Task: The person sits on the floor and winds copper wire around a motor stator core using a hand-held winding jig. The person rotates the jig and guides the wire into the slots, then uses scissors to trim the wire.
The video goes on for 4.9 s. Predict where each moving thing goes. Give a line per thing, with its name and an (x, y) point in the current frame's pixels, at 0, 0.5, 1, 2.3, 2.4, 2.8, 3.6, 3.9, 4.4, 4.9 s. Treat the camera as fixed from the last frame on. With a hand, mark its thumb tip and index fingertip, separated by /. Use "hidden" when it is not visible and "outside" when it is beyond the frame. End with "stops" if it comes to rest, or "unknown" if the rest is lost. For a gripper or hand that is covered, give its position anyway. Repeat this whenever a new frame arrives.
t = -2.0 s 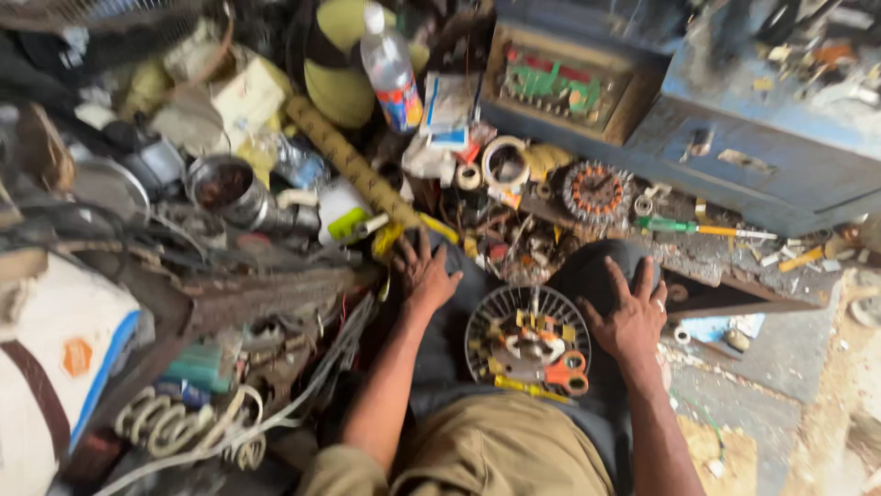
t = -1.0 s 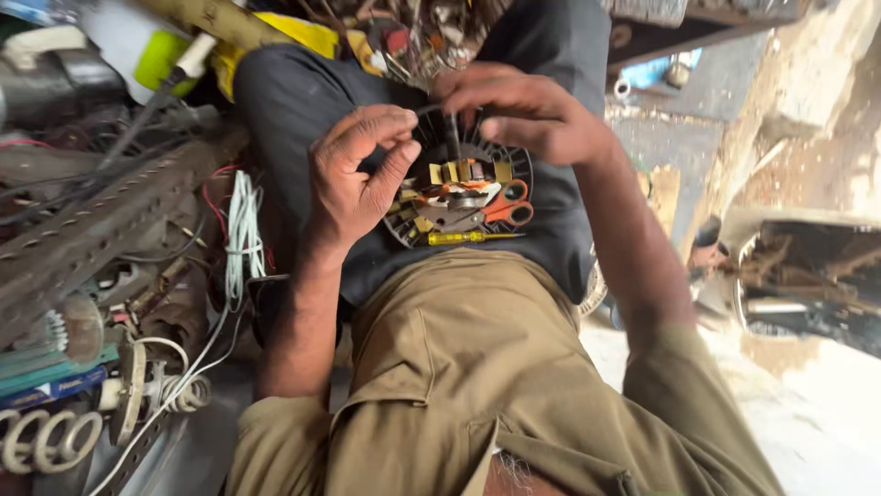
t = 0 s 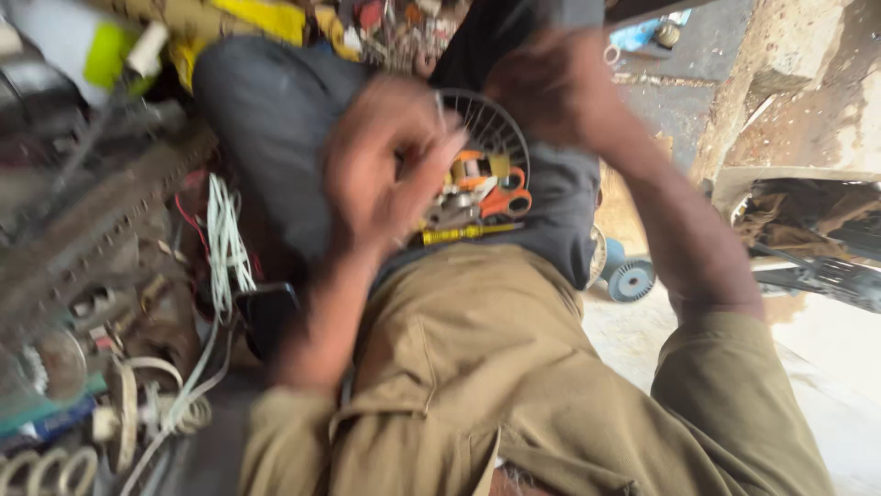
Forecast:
motor stator core with shaft: (465, 171) (453, 189) (463, 185) (449, 186) (459, 186) (468, 185) (458, 192) (463, 187) (482, 195) (467, 193)
thin copper wire: hidden hidden hidden (479, 84) (455, 84) (370, 86) (494, 54) (497, 57) (502, 62) (506, 66)
small tubular wire winding guide: hidden hidden hidden (511, 121) (511, 118) (511, 108) (510, 88) hidden hidden hidden
left hand: (464, 150)/(450, 147) (450, 248)/(443, 234) (454, 156)/(451, 156) (436, 220)/(429, 228) (437, 225)/(427, 231) (443, 137)/(439, 129) (443, 236)/(442, 230) (494, 156)/(482, 139) (471, 162)/(445, 168) (449, 247)/(441, 242)
right hand: (482, 93)/(488, 80) (475, 169)/(461, 154) (516, 271)/(493, 256) (480, 215)/(490, 199) (469, 126)/(462, 127) (522, 252)/(490, 246) (502, 187)/(496, 170) (537, 188)/(530, 181) (509, 101)/(506, 95) (489, 161)/(472, 143)

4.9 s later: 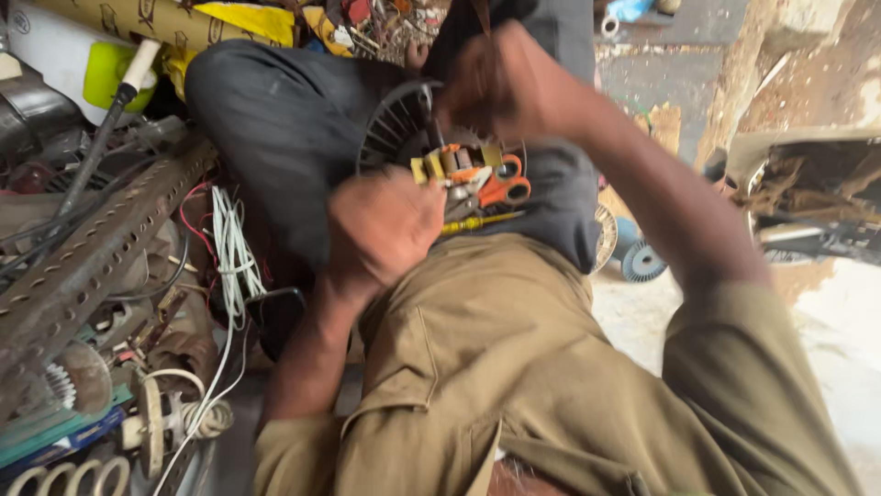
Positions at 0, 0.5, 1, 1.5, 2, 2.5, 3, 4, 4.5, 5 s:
motor stator core with shaft: (453, 165) (444, 167) (450, 166) (450, 164) (450, 163) (457, 157) (448, 163) (446, 152) (457, 147) (472, 138)
thin copper wire: (485, 28) (483, 71) hidden hidden hidden outside (480, 2) hidden hidden hidden
left hand: (439, 224)/(431, 219) (437, 219)/(456, 212) (455, 107)/(445, 97) (474, 116)/(455, 96) (489, 108)/(455, 101) (404, 147)/(395, 145) (439, 212)/(437, 213) (479, 123)/(467, 102) (495, 101)/(462, 81) (451, 138)/(428, 139)
right hand: (476, 131)/(456, 114) (480, 204)/(495, 189) (526, 256)/(531, 246) (519, 176)/(502, 161) (507, 61)/(503, 59) (471, 71)/(473, 65) (477, 131)/(463, 123) (536, 187)/(520, 179) (521, 62)/(516, 66) (477, 51)/(470, 36)

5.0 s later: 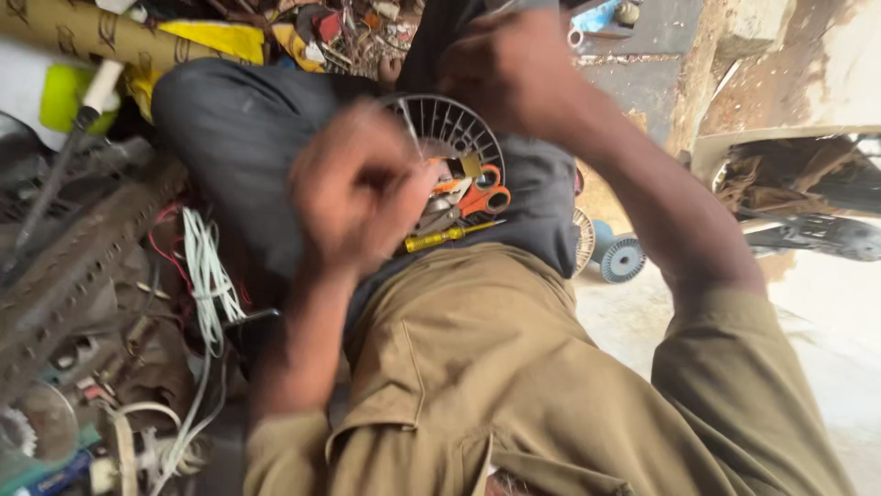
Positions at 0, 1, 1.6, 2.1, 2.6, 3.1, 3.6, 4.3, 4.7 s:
motor stator core with shaft: (447, 171) (415, 185) (417, 184) (432, 171) stops
thin copper wire: hidden (436, 51) (451, 38) (411, 71) (377, 98) hidden hidden hidden hidden
small tubular wire winding guide: hidden (453, 81) (452, 65) (470, 93) (485, 116) (497, 136) hidden hidden hidden
left hand: (428, 171)/(405, 172) (425, 228)/(418, 219) (401, 212)/(389, 217) (434, 199)/(433, 189) (446, 110)/(431, 100) (462, 115)/(450, 95) (454, 121)/(433, 105) (449, 101)/(434, 92) (451, 117)/(424, 105)
right hand: (449, 87)/(442, 73) (447, 178)/(455, 167) (452, 164)/(453, 152) (492, 230)/(479, 221) (506, 233)/(484, 225) (518, 194)/(526, 187) (488, 148)/(483, 141) (523, 239)/(540, 231) (479, 96)/(482, 83)

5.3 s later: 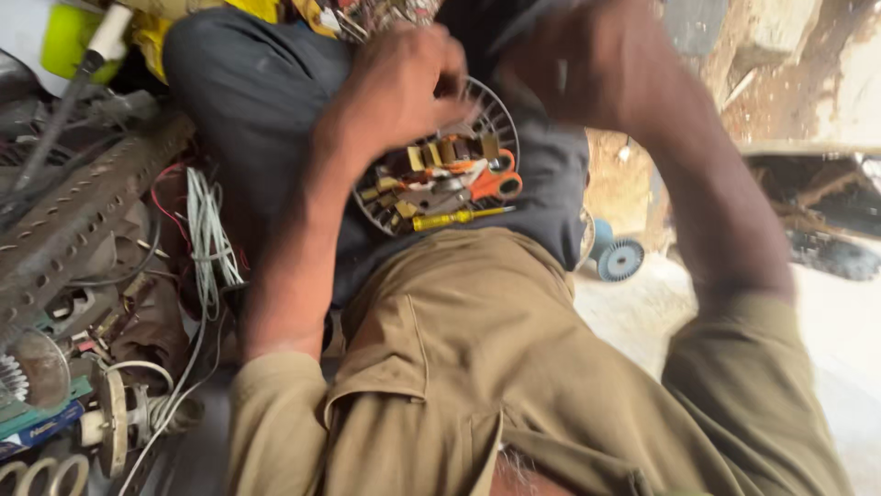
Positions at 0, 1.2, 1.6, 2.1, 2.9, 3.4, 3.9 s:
motor stator core with shaft: (446, 153) (438, 166) (431, 162) (445, 152) (438, 157) (426, 158) (447, 156)
thin copper wire: hidden hidden (460, 146) (418, 76) (471, 43) (483, 49) hidden
small tubular wire winding guide: hidden hidden (483, 136) (506, 209) (496, 131) (490, 85) hidden
left hand: (487, 116)/(463, 96) (486, 83)/(468, 85) (431, 103)/(430, 94) (437, 141)/(445, 124) (419, 203)/(414, 199) (436, 215)/(437, 202) (446, 110)/(442, 104)
right hand: (519, 88)/(522, 88) (548, 36)/(519, 42) (502, 132)/(497, 128) (509, 281)/(483, 261) (466, 130)/(436, 107) (483, 171)/(462, 162) (507, 251)/(498, 241)

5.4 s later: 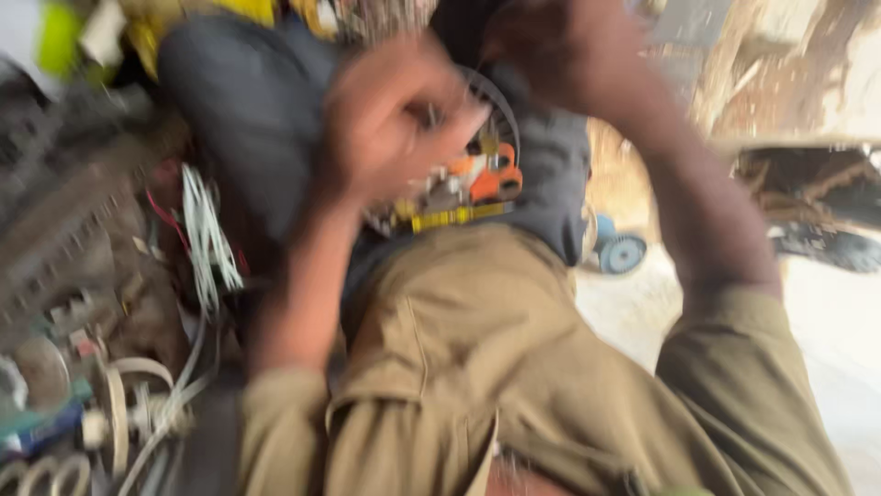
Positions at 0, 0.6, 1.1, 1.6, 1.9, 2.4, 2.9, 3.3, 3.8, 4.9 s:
motor stator core with shaft: (447, 163) (441, 163) (458, 154) (445, 161) (434, 161) (437, 160) (457, 155) (428, 163) (461, 158) (448, 166)
thin copper wire: hidden hidden hidden hidden hidden hidden outside (484, 41) hidden hidden
left hand: (471, 107)/(446, 104) (470, 106)/(446, 95) (406, 165)/(396, 160) (421, 224)/(417, 215) (479, 119)/(460, 96) (465, 104)/(440, 95) (412, 132)/(394, 132) (435, 203)/(443, 195) (456, 168)/(446, 158) (449, 136)/(441, 125)
right hand: (486, 63)/(487, 50) (481, 56)/(478, 51) (454, 72)/(456, 64) (459, 114)/(440, 104) (522, 177)/(520, 170) (498, 87)/(486, 79) (470, 62)/(469, 48) (470, 173)/(450, 165) (488, 200)/(495, 189) (495, 198)/(513, 195)

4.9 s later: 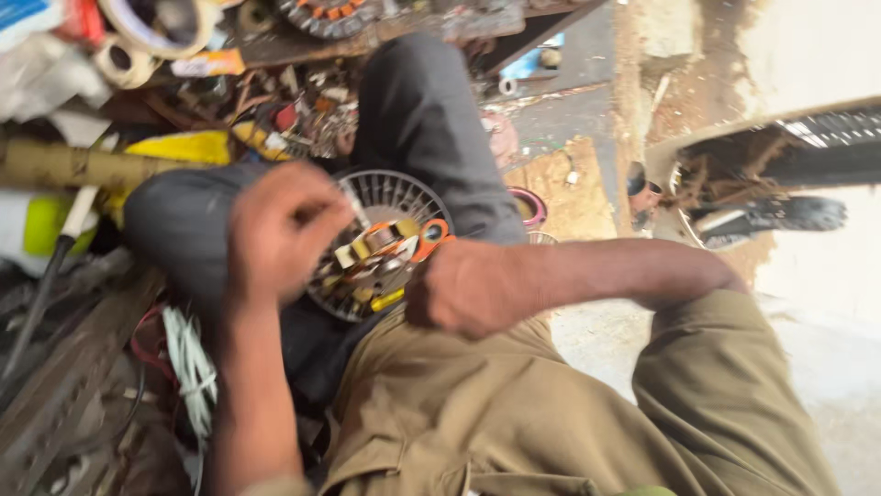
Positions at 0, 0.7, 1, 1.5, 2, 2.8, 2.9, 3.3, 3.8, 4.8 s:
motor stator core with shaft: (377, 245) (383, 243) (398, 235) (378, 239) (365, 240) (382, 239) (390, 229) (389, 233) stops
thin copper wire: hidden hidden (309, 77) (312, 82) hidden hidden hidden hidden hidden (375, 121)
small tubular wire winding guide: hidden hidden (334, 148) (339, 146) (424, 180) hidden hidden hidden hidden hidden
left hand: (371, 221)/(362, 215) (371, 267)/(363, 253) (409, 244)/(411, 226) (355, 230)/(343, 210) (368, 215)/(359, 210) (390, 260)/(381, 258) (383, 263)/(373, 265) (392, 191)/(380, 183) (402, 183)/(379, 182) (387, 272)/(379, 277)
right hand: (425, 260)/(440, 254) (351, 186)/(347, 180) (352, 191)/(347, 175) (341, 183)/(344, 173) (418, 239)/(414, 231) (388, 213)/(377, 213) (380, 189)/(375, 186) (461, 253)/(449, 250) (427, 168)/(423, 155) (408, 208)/(392, 205)

